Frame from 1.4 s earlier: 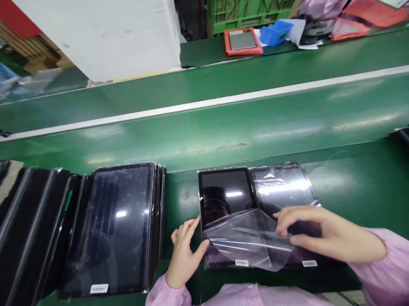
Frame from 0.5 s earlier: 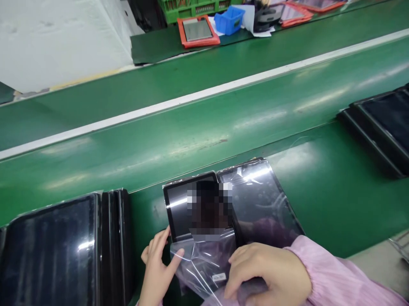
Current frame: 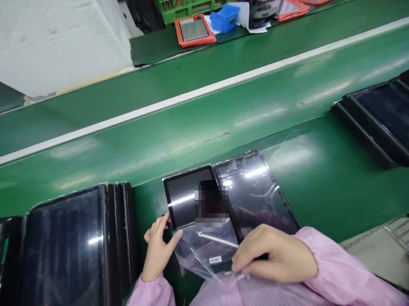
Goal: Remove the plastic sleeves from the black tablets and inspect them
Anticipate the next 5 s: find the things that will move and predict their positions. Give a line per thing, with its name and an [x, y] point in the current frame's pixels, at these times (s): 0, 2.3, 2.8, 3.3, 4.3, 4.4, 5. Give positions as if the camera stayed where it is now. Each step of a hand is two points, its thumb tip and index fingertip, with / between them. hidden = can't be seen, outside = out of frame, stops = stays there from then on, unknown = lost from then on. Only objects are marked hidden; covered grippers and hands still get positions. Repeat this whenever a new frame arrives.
clear plastic sleeve: [208, 253] [198, 218] stops
clear plastic sleeve: [256, 200] [256, 200] [256, 200] [256, 200] [264, 204] [267, 208] [240, 213]

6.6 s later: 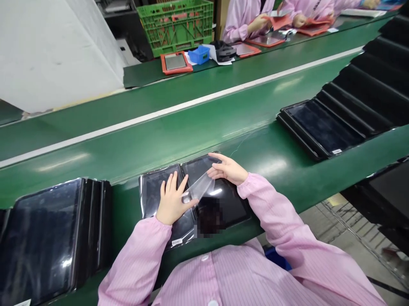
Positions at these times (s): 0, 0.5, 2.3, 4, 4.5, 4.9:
black tablet: [167, 207] [167, 207] [167, 213] [170, 184] [180, 182] [175, 181]
black tablet: [216, 192] [216, 192] [177, 201] [153, 189] [167, 185] [158, 185]
clear plastic sleeve: [201, 187] [208, 188] [184, 197] hidden hidden hidden
right hand: [212, 165]/[209, 154] [218, 166]/[213, 162] [186, 184]/[185, 177] [144, 162]/[145, 139] [154, 154]/[151, 139] [158, 156]/[153, 136]

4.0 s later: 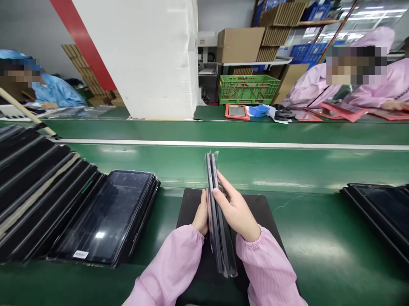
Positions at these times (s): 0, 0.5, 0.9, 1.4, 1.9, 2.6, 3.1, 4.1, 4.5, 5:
black tablet: [224, 216] [224, 216] [227, 215] [232, 217] [238, 211] [240, 209] [224, 214] [228, 219] [225, 218] [239, 217]
black tablet: [215, 214] [215, 215] [218, 214] [220, 213] [225, 209] [228, 209] [215, 213] [218, 217] [216, 217] [225, 216]
right hand: [213, 188]/[214, 169] [221, 184]/[217, 170] [224, 188]/[220, 169] [229, 210]/[225, 172] [240, 222]/[231, 178] [247, 220]/[237, 178] [224, 222]/[221, 178] [232, 215]/[224, 178] [226, 223]/[222, 178] [242, 224]/[233, 179]

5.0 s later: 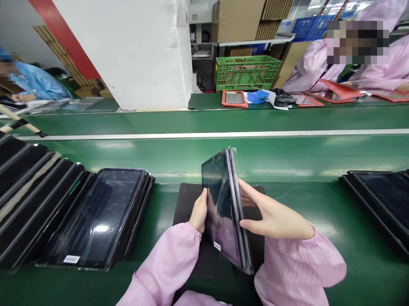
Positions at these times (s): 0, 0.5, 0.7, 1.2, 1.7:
right hand: [238, 221]/[229, 173] [239, 224]/[230, 174] [238, 224]/[230, 174] [245, 212]/[232, 176] [246, 210]/[231, 182]

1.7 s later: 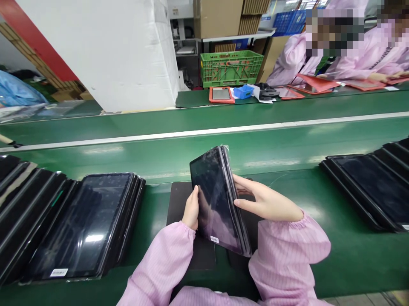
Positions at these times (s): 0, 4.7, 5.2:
black tablet: [230, 203] [213, 237] [215, 240]
black tablet: [216, 201] [204, 238] [206, 241]
left hand: [197, 185]/[206, 185] [215, 208]/[212, 163] unknown
right hand: [233, 200]/[218, 175] [211, 207]/[207, 161] [215, 209]/[208, 163]

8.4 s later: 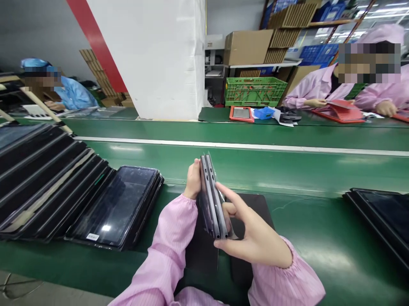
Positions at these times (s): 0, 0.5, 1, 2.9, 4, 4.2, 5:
black tablet: [219, 201] [224, 208] [231, 207] [233, 203] [233, 211] [233, 212] [231, 217]
black tablet: [208, 201] [213, 208] [216, 207] [222, 205] [220, 210] [220, 212] [220, 217]
right hand: [218, 240]/[216, 183] [231, 255]/[225, 184] [241, 246]/[229, 182] [241, 228]/[231, 183] [234, 248]/[229, 186] [235, 251]/[228, 187] [240, 247]/[231, 193]

